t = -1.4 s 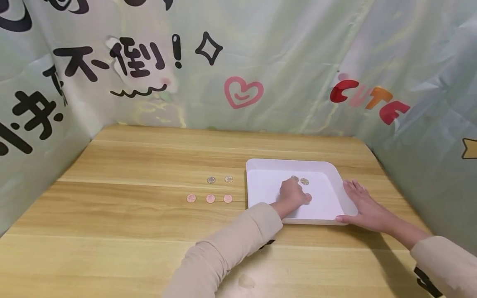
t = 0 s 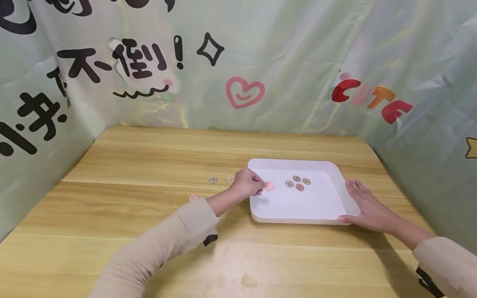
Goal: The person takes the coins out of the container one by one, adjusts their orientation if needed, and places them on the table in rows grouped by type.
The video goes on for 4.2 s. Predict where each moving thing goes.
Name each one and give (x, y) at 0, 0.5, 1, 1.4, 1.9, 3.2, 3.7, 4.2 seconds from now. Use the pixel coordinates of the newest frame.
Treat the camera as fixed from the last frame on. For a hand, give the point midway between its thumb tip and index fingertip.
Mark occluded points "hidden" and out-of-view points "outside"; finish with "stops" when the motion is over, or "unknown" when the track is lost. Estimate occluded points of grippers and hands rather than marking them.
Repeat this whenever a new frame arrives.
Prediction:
copper coin: (269, 187) (250, 186) (227, 184) (206, 185) (185, 190) (175, 199) stops
left hand: (270, 188) (250, 189) (227, 187) (206, 187) (186, 192) (183, 184) (217, 175) (248, 176)

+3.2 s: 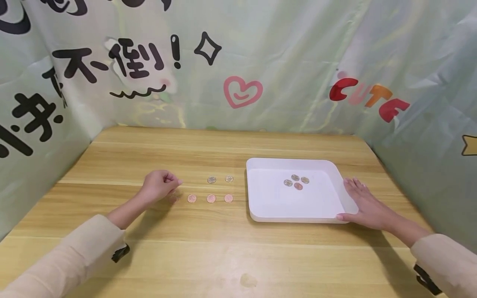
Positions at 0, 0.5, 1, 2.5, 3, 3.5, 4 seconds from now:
left hand: (181, 184) (215, 175) (246, 176) (295, 181) (292, 184) stops

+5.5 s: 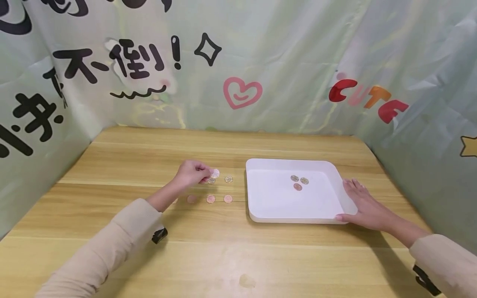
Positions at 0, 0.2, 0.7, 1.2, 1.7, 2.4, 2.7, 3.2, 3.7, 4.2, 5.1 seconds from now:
silver coin: (215, 173) (207, 174) (194, 180) stops
left hand: (214, 174) (206, 175) (194, 181) (193, 183) (204, 171) (255, 168) (267, 169) (288, 170) (308, 180) (304, 184) (299, 187)

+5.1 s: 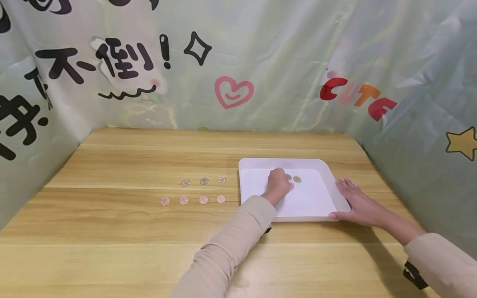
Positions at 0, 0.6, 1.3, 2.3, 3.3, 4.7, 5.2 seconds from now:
copper coin: (291, 185) (285, 182) (269, 178) (215, 182) (156, 196) (148, 202) (148, 202)
left hand: (292, 185) (288, 182) (271, 179) (215, 184) (156, 197) (172, 180) (205, 174)

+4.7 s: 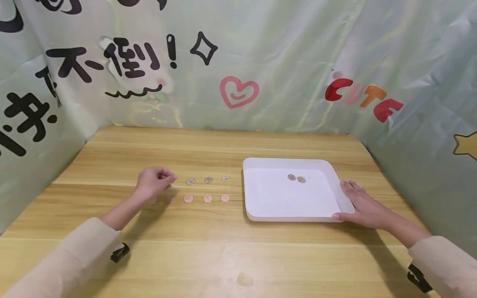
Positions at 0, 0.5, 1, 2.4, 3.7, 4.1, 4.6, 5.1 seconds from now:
left hand: (177, 179) (210, 173) (236, 168) (305, 144) (296, 177) (296, 176) (296, 176) (296, 171)

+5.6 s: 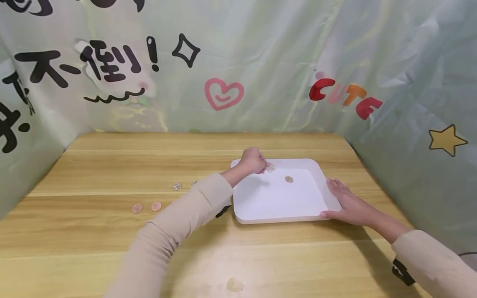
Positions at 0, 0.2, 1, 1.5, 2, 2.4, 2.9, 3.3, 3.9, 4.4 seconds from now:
silver coin: (270, 167) (261, 165) (223, 167) (191, 175) (165, 184) (157, 188) stops
left hand: (271, 167) (262, 166) (222, 168) (191, 176) (165, 185) (156, 191) (154, 189) (172, 179) (211, 173) (238, 167)

